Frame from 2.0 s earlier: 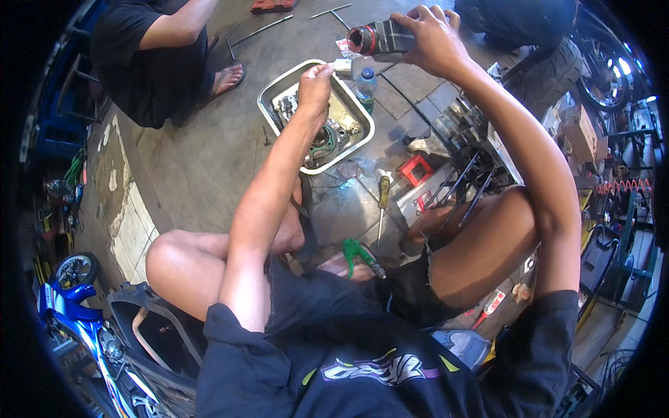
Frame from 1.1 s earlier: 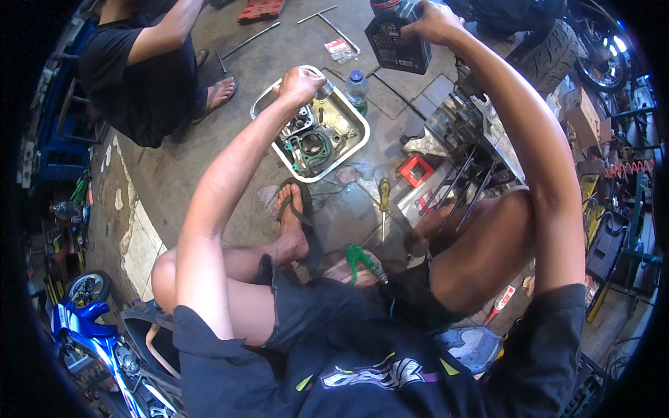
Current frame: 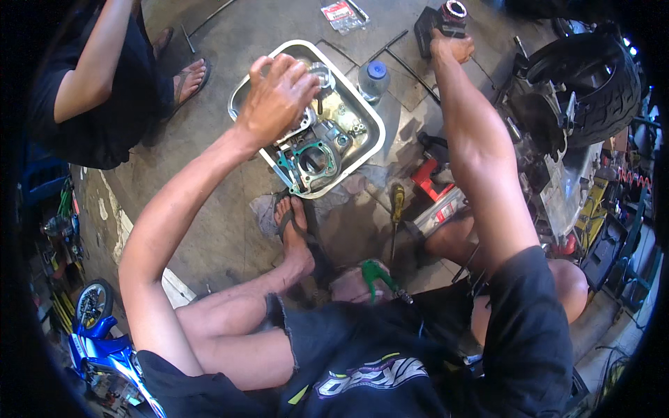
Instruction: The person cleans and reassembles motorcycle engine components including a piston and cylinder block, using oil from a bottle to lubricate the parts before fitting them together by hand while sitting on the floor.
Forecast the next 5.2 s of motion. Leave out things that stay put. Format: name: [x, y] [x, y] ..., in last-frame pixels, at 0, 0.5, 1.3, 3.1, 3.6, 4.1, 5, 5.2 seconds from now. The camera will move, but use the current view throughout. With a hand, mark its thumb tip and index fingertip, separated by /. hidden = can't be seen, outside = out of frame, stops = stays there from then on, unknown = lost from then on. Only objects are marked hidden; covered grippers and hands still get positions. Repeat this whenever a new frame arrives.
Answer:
silver metal piston: [319, 78] [308, 67] [290, 145] [308, 155] [311, 156] hidden hidden hidden
left hand: [315, 91]/[315, 83] [304, 86]/[300, 77] [300, 147]/[297, 140] [307, 167]/[307, 163] [310, 169]/[308, 161] [280, 184]/[280, 170] [297, 168]/[308, 155] [296, 157]/[304, 151]
right hand: [433, 30]/[466, 38] [449, 7]/[482, 12] unknown

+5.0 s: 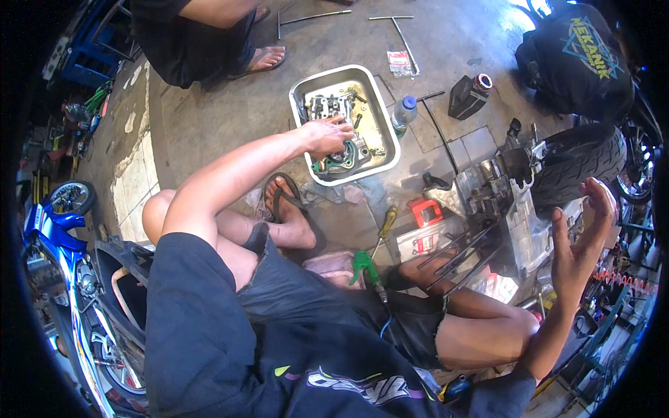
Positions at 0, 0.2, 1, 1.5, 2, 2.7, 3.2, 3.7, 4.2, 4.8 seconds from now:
silver metal piston: hidden hidden [343, 145] [339, 145] [337, 146] [336, 136] [337, 132] [349, 124] [334, 141] [336, 146]
left hand: [321, 157]/[333, 152] [323, 150]/[331, 149] [332, 146]/[338, 143] [327, 151]/[339, 139] [328, 141]/[348, 137] [334, 149]/[337, 120] [330, 133]/[333, 114] [330, 120]/[349, 104] [333, 152]/[329, 122] [332, 158]/[335, 130]
right hand: [563, 211]/[593, 180] [560, 211]/[590, 179] [551, 201]/[581, 163] [552, 204]/[583, 165] [547, 206]/[580, 164] [548, 206]/[581, 166] [548, 211]/[583, 172] [555, 218]/[587, 179] [550, 218]/[582, 179] [547, 216]/[577, 175]

